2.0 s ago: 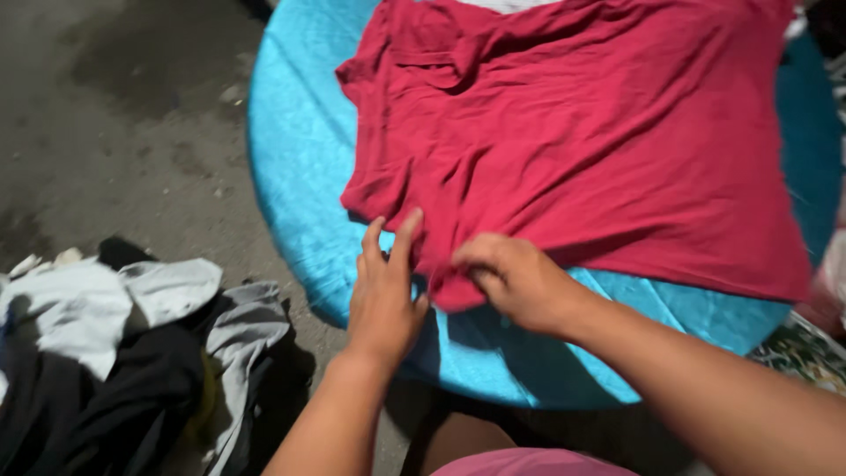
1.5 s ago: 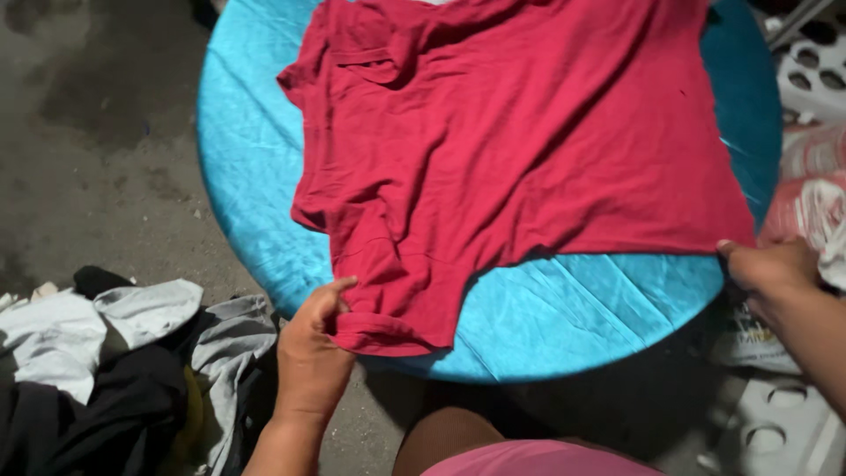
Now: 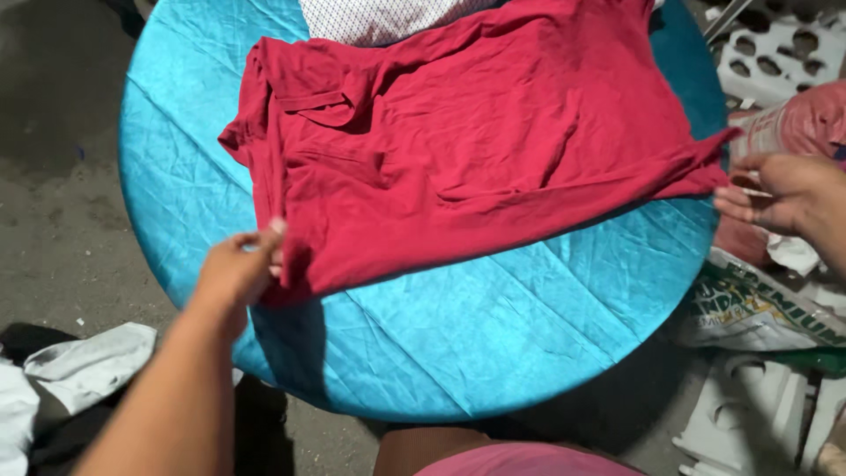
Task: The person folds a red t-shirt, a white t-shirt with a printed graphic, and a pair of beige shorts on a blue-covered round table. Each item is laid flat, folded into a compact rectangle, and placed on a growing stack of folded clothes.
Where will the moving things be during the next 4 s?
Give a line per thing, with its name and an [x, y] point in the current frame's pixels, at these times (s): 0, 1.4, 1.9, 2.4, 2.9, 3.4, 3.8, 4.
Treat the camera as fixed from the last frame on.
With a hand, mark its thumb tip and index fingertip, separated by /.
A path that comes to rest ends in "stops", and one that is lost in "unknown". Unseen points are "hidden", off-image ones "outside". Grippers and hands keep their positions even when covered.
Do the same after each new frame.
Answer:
red t-shirt: [469, 139] [485, 149] [478, 147] [489, 132] [499, 170] [471, 167] [450, 168] [440, 166]
left hand: [282, 222]/[284, 242] [460, 237]/[457, 226] [438, 183]/[426, 163] [286, 278]/[252, 294] [282, 326]/[261, 334] [314, 230]/[281, 216] [297, 209]/[283, 181] [309, 219]/[295, 193]
right hand: [740, 164]/[733, 169] [707, 184]/[713, 151] [714, 138]/[700, 141] [707, 177]/[734, 143] [743, 182]/[746, 162] [485, 207]/[478, 193] [417, 200]/[417, 197] [407, 210]/[406, 199]

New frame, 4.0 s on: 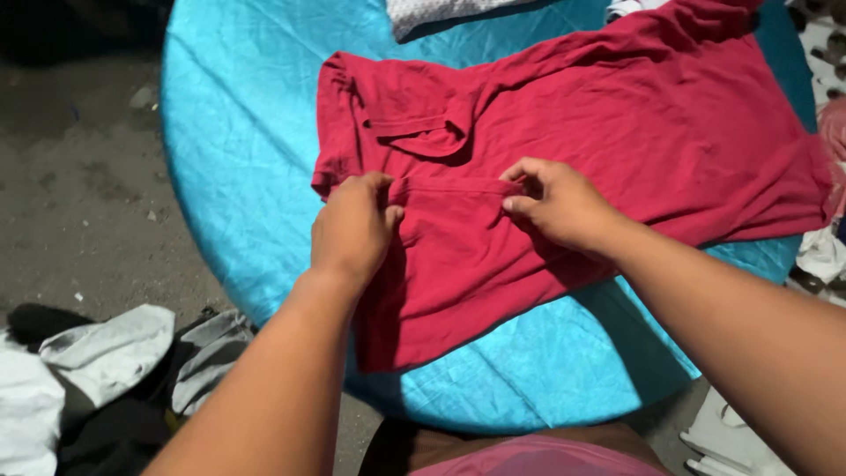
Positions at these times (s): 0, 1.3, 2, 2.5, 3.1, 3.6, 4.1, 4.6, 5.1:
red t-shirt: [555, 159] [570, 170] [550, 164] [548, 155] [535, 154] [539, 159] [532, 157] [524, 157] [559, 169]
left hand: [402, 207]/[386, 177] [412, 303]/[400, 281] [515, 188]/[503, 191] [599, 251]/[579, 214] [590, 207]/[577, 202] [601, 202]/[577, 188] [595, 210]/[578, 200] [590, 212]/[583, 201] [400, 143]/[385, 159]
right hand: [505, 203]/[501, 190] [528, 258]/[518, 253] [672, 188]/[660, 181] [776, 193]/[770, 137] [808, 175]/[834, 172] [822, 172]/[829, 172] outside [832, 232]/[828, 219] [756, 46]/[758, 22]

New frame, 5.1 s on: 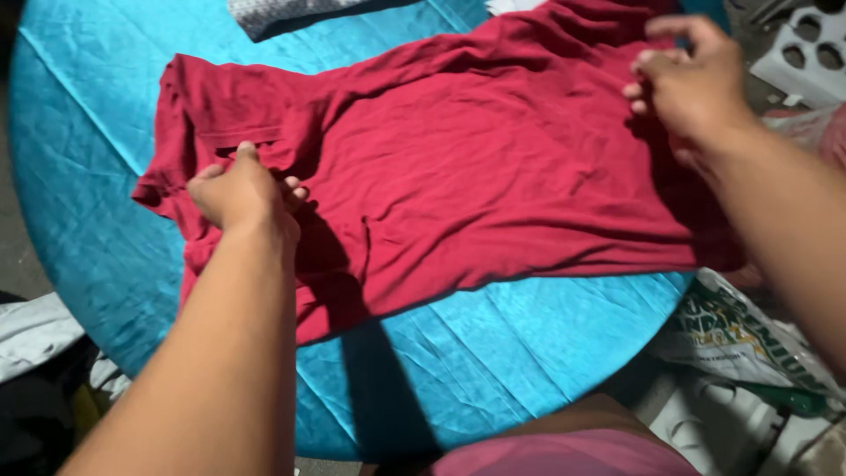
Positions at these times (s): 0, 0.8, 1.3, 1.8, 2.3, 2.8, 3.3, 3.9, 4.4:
red t-shirt: [436, 178] [444, 186] [429, 201] [440, 194] [442, 194] [457, 198] [406, 224] [395, 227] [417, 235]
left hand: [251, 147]/[241, 162] [207, 120]/[244, 113] [237, 269]/[249, 265] [247, 282]/[266, 270] [284, 309]/[240, 315] [233, 270]/[185, 277] [156, 309]/[124, 278] [202, 316]/[221, 290] [176, 242]/[201, 241]
right hand: [643, 59]/[649, 32] [656, 46]/[671, 58] [674, 134]/[666, 125] [699, 149]/[716, 122] [702, 167]/[726, 148] [382, 288]/[370, 272] [313, 341]/[293, 322] [295, 321]/[300, 270] [313, 243]/[317, 234]

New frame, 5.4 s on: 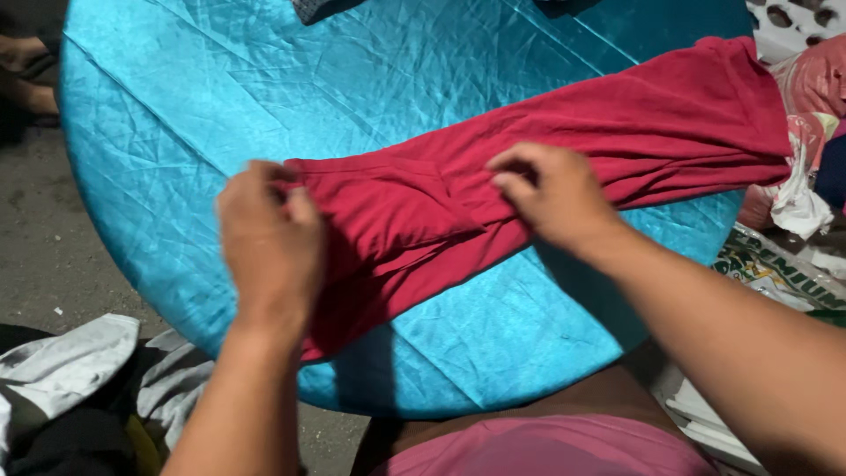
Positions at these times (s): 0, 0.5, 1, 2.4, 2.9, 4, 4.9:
red t-shirt: [522, 172] [517, 174] [531, 180] [586, 280] [593, 250] [563, 195] [564, 188]
left hand: [298, 196]/[292, 182] [620, 145]/[606, 123] [707, 114]/[696, 101] [720, 146]/[704, 156] [768, 195]/[716, 168] [779, 175]/[665, 206] [676, 217]/[678, 244]
right hand: [501, 179]/[496, 166] [704, 81]/[714, 42] [706, 49]/[707, 25] [681, 108]/[661, 140] [673, 113]/[674, 141] [658, 114]/[646, 128] [652, 111]/[645, 96]

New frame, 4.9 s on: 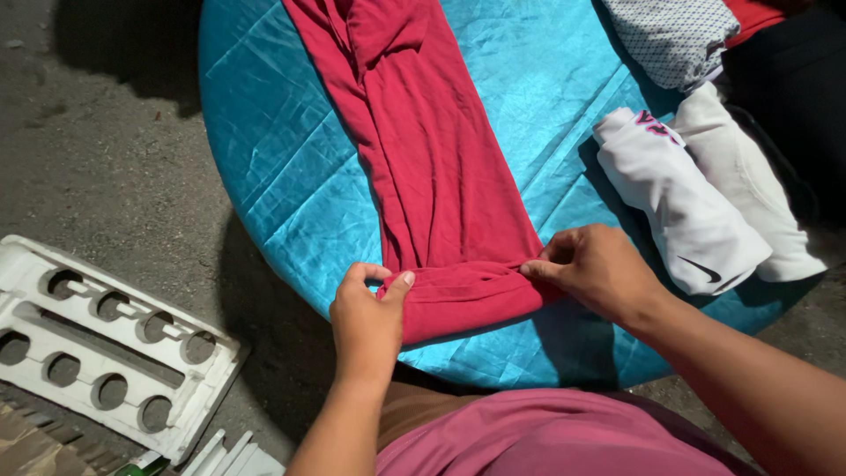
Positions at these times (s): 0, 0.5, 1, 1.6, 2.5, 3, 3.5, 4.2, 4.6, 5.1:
red t-shirt: [436, 152] [439, 157] [434, 160] [435, 154] [430, 151] [450, 156] [453, 152] [459, 159] [445, 155] [460, 155]
left hand: [409, 276]/[385, 281] [414, 298]/[430, 291] [455, 346]/[470, 292] [441, 340]/[453, 298] [435, 289]/[439, 268] [471, 337]/[475, 284] [446, 323]/[444, 279] [438, 275]/[418, 265] [486, 299]/[492, 282] [486, 316]/[497, 283]
right hand: [523, 267]/[546, 273] [531, 315]/[517, 305] [549, 329]/[499, 299] [549, 301]/[523, 277] [529, 257]/[526, 249] [543, 327]/[513, 295] [563, 303]/[542, 274] [549, 253]/[561, 238] [536, 243]/[548, 220] [503, 342]/[501, 266]

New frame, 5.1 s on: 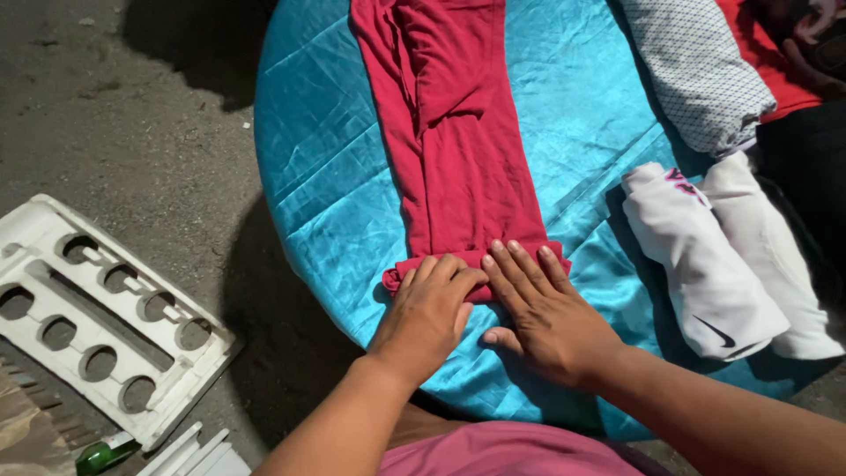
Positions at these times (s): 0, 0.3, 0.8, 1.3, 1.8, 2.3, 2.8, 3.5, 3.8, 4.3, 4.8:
red t-shirt: [456, 152] [458, 151] [464, 153] [472, 163] [467, 162] [469, 167] [469, 178] [460, 179] [459, 184] [459, 204] [458, 192]
left hand: [471, 308]/[484, 276] [454, 300]/[474, 265] [441, 280]/[428, 248] [440, 252]/[422, 245] [501, 313]/[482, 240] [493, 308]/[479, 235] [457, 306]/[458, 258] [440, 256]/[415, 241] [428, 258]/[429, 255] [433, 267]/[416, 271] [467, 287]/[480, 254]
right hand: [486, 335]/[488, 260] [525, 302]/[497, 251] [552, 249]/[544, 228] [544, 244]/[551, 230] [510, 310]/[496, 251] [499, 318]/[494, 252] [568, 294]/[553, 259] [546, 235]/[540, 229] [552, 225]/[537, 237] [547, 243]/[543, 255] [522, 253]/[520, 230]

